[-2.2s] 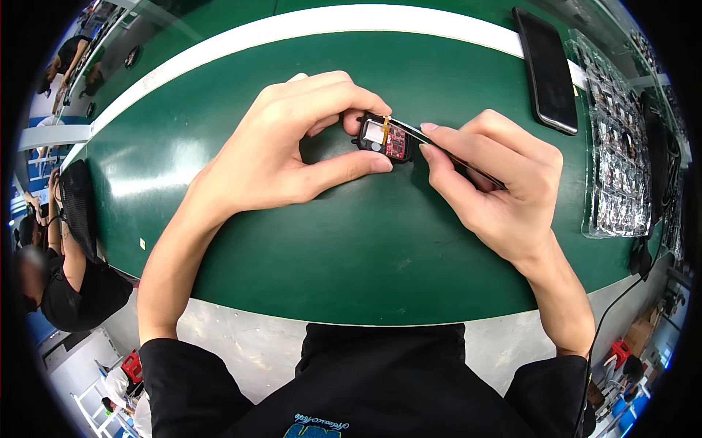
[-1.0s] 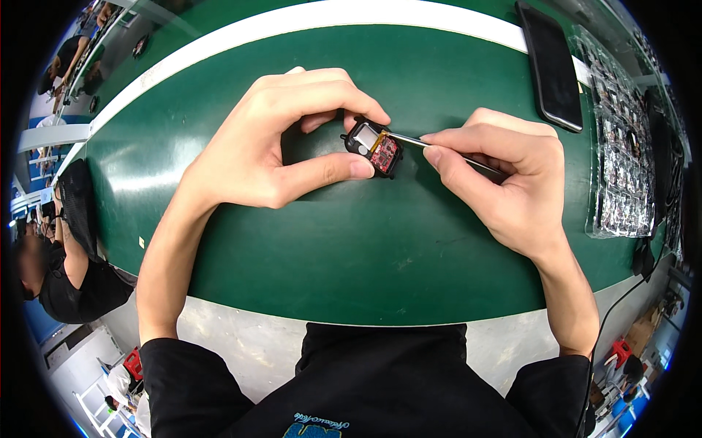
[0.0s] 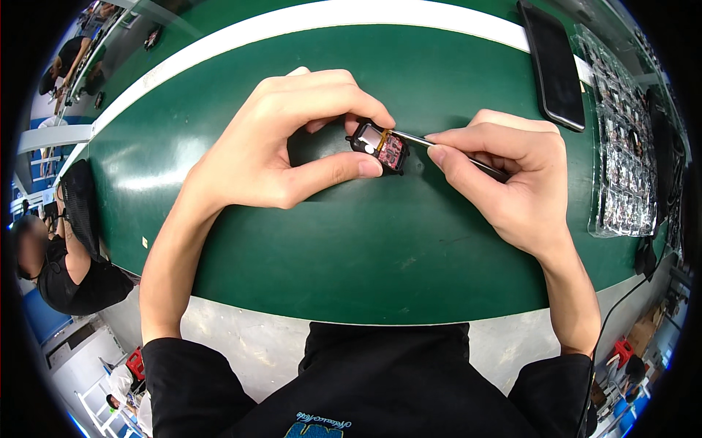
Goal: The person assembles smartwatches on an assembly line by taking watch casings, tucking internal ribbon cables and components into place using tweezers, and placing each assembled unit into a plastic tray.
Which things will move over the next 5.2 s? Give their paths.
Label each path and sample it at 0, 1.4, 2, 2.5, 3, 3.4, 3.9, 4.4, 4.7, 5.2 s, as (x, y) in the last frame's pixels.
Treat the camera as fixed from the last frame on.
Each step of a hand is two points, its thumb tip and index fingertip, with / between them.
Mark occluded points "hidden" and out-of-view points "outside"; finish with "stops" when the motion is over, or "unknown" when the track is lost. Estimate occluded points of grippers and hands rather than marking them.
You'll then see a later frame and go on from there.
metal tweezers: (450, 152) (443, 166) (455, 121) (424, 149) (580, 139) (648, 141) (623, 103) (472, 100) (476, 136) (463, 147)
open black smartwatch casing: (378, 146) (374, 149) (381, 147) (383, 154) (552, 120) (641, 126) hidden hidden hidden hidden
open black smartwatch casing: hidden hidden hidden outside outside outside (394, 91) (401, 111) (407, 142) (401, 138)
left hand: (360, 174)/(385, 127) (354, 176)/(383, 127) (367, 186)/(394, 127) (341, 180)/(388, 108) (389, 10)/outside outside (382, 126)/(426, 61) (387, 143)/(401, 86) (390, 177)/(412, 119) (380, 170)/(408, 114)
right hand: (442, 153)/(439, 143) (441, 161)/(439, 156) (446, 126)/(448, 112) (388, 184)/(400, 139) (545, 146)/(569, 113) (640, 129)/(645, 137) (615, 94)/(604, 92) (463, 101)/(459, 106) (463, 132)/(460, 130) (456, 147)/(457, 144)

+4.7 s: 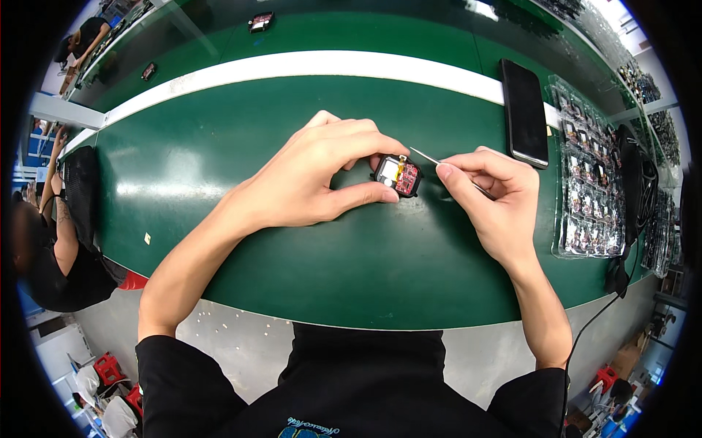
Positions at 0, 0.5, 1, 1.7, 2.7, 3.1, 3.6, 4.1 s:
metal tweezers: (452, 173) (441, 182) (445, 180) (440, 183) (438, 189) (439, 190) (435, 191) (435, 194)
open black smartwatch casing: (397, 176) (392, 173) (394, 171) (386, 176) (385, 182) stops
left hand: (382, 204)/(403, 157) (374, 197)/(400, 154) (380, 196)/(395, 152) (364, 198)/(397, 158) (368, 202)/(394, 163) (367, 205)/(385, 169) stops
right hand: (442, 169)/(440, 168) (436, 181)/(437, 179) (437, 185)/(441, 169) (431, 179)/(428, 172) (431, 187)/(430, 182) (431, 187)/(428, 180) (424, 188)/(422, 181) (427, 193)/(425, 186)

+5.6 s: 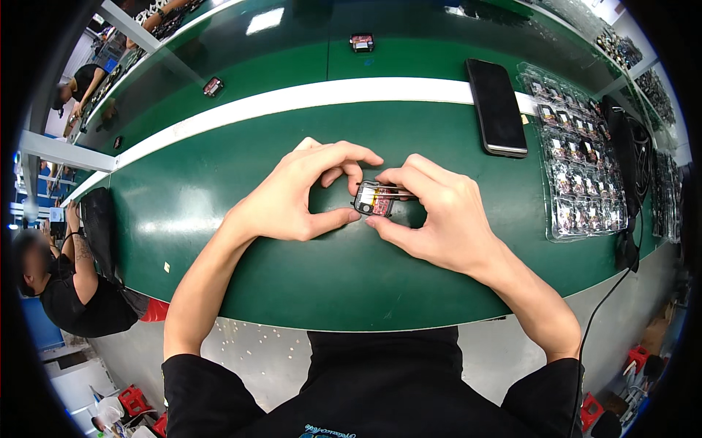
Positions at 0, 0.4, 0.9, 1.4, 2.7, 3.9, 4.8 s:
metal tweezers: (395, 192) (422, 194) (614, 157) (613, 156) (414, 187) (412, 191) (412, 194)
open black smartwatch casing: (374, 199) (398, 189) (599, 147) hidden hidden hidden hidden
open black smartwatch casing: (362, 43) (362, 43) (372, 40) (363, 123) (368, 187) (362, 191) (362, 193)
left hand: (345, 218)/(378, 165) (351, 167)/(367, 138) (384, 53)/(382, 23) (362, 146)/(383, 98) (362, 213)/(368, 168) (350, 217)/(366, 175) (352, 216)/(367, 177)
right hand: (383, 217)/(389, 181) (402, 210)/(412, 175) (599, 153)/(610, 147) (603, 142)/(602, 133) (406, 188)/(400, 177) (406, 194)/(397, 181) (406, 196)/(396, 185)

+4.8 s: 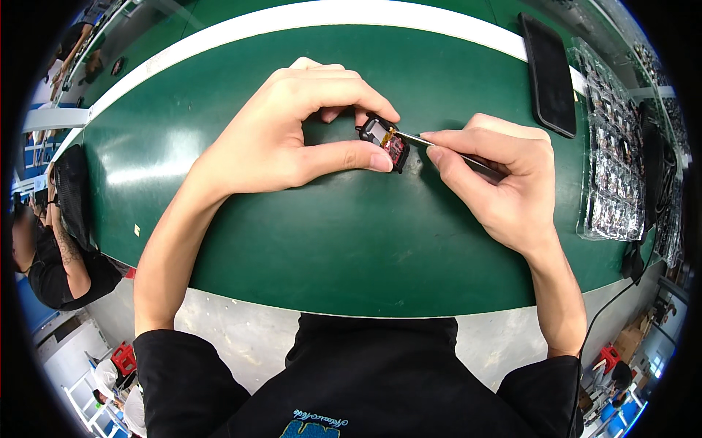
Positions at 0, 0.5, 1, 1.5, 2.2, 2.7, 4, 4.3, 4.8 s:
metal tweezers: (450, 153) (447, 156) (467, 136) (433, 136) (597, 164) (639, 199) (450, 142) (447, 140) (444, 140)
open black smartwatch casing: (384, 143) (380, 148) (384, 143) (393, 146) (582, 148) (633, 195) hidden hidden hidden
open black smartwatch casing: outside outside outside outside outside (382, 8) (385, 131) stops
left hand: (369, 172)/(393, 123) (369, 177)/(384, 134) (372, 173)/(390, 121) (349, 173)/(400, 103) (377, 5)/outside (376, 25)/outside (379, 171)/(396, 117) (372, 168)/(395, 109) (377, 163)/(386, 107)
right hand: (441, 155)/(431, 139) (441, 158)/(431, 142) (454, 138)/(449, 120) (402, 178)/(416, 127) (576, 168)/(597, 149) (634, 189)/(640, 195) (437, 139)/(432, 128) (431, 139)/(428, 128) (432, 140)/(431, 120)

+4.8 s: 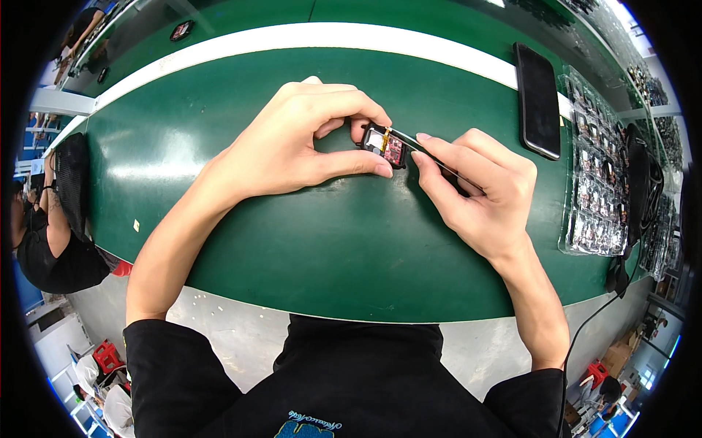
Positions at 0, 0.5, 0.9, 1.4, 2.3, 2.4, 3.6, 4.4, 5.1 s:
metal tweezers: (437, 160) (436, 162) (433, 165) (434, 168) (448, 139) (447, 140) (608, 232) (594, 235) (457, 132)
open black smartwatch casing: (384, 147) (379, 152) (374, 155) (371, 155) (375, 154) (376, 157) (599, 214) hidden hidden
open black smartwatch casing: (182, 30) (182, 30) (182, 30) (182, 30) (182, 30) (182, 30) (247, 12) (306, 45) (369, 142)
left hand: (374, 178)/(386, 127) (360, 182)/(383, 134) (359, 184)/(381, 138) (362, 184)/(380, 144) (362, 187)/(385, 136) (361, 187)/(386, 136) (262, 15)/outside (307, 66)/(314, 24) (361, 172)/(390, 99)
right hand: (426, 159)/(426, 141) (424, 161)/(421, 147) (422, 164)/(418, 151) (423, 166)/(418, 156) (432, 146)/(435, 129) (431, 145)/(435, 128) (590, 222)/(608, 216) (586, 215)/(596, 201) (446, 138)/(438, 119)

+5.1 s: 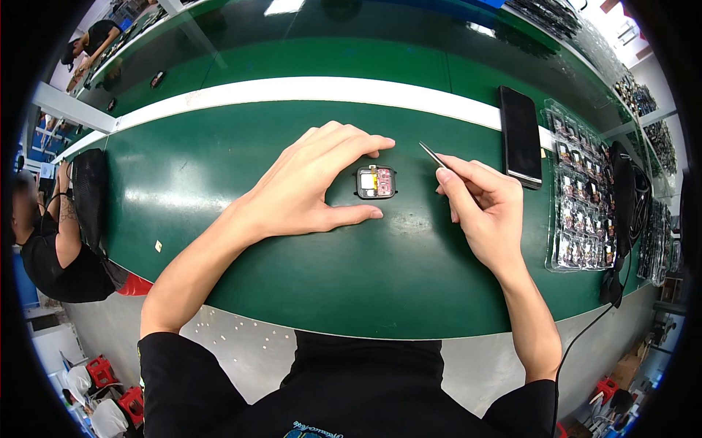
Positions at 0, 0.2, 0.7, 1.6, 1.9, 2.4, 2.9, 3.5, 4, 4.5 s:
metal tweezers: (450, 171) (440, 187) (437, 204) (430, 200) (433, 200) (428, 203) stops
open black smartwatch casing: (375, 182) (377, 179) (383, 193) (384, 192) (383, 191) (382, 193) (377, 198) stops
left hand: (368, 207)/(393, 145) (366, 201)/(388, 152) (370, 220)/(391, 175) (370, 217)/(395, 174) (369, 217)/(389, 168) (366, 215)/(382, 174) (362, 220)/(387, 182) stops
right hand: (440, 177)/(434, 160) (431, 189)/(426, 174) (426, 204)/(422, 194) (421, 198)/(415, 188) (424, 202)/(421, 188) (421, 200)/(418, 188) (420, 205)/(415, 193) (421, 205)/(415, 197) stops

